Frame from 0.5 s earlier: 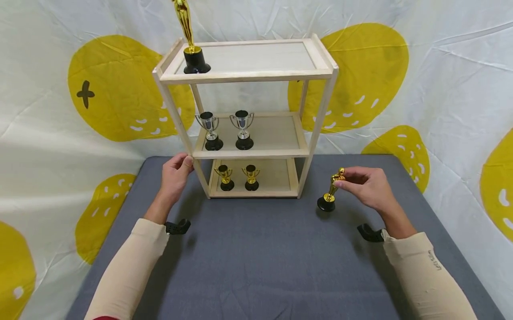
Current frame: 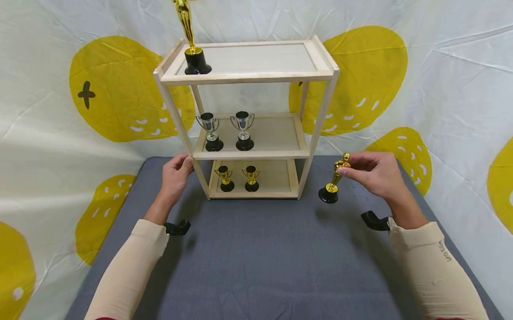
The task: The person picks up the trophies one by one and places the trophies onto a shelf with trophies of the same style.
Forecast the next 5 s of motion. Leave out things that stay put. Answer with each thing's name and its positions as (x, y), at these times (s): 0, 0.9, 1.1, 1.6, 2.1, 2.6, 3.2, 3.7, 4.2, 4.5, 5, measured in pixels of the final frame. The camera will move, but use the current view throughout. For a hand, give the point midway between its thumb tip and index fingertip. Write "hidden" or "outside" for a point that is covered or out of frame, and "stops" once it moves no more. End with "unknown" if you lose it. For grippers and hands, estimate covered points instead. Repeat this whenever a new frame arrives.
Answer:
gold statuette trophy with black base: (336, 179) (337, 162) (336, 158) (335, 143) (332, 131) (333, 127) (333, 119) (329, 114) (325, 103) (321, 96) hidden
right hand: (348, 168) (350, 149) (350, 145) (350, 128) (349, 113) (350, 107) (350, 95) (343, 90) (341, 78) (336, 70) unknown

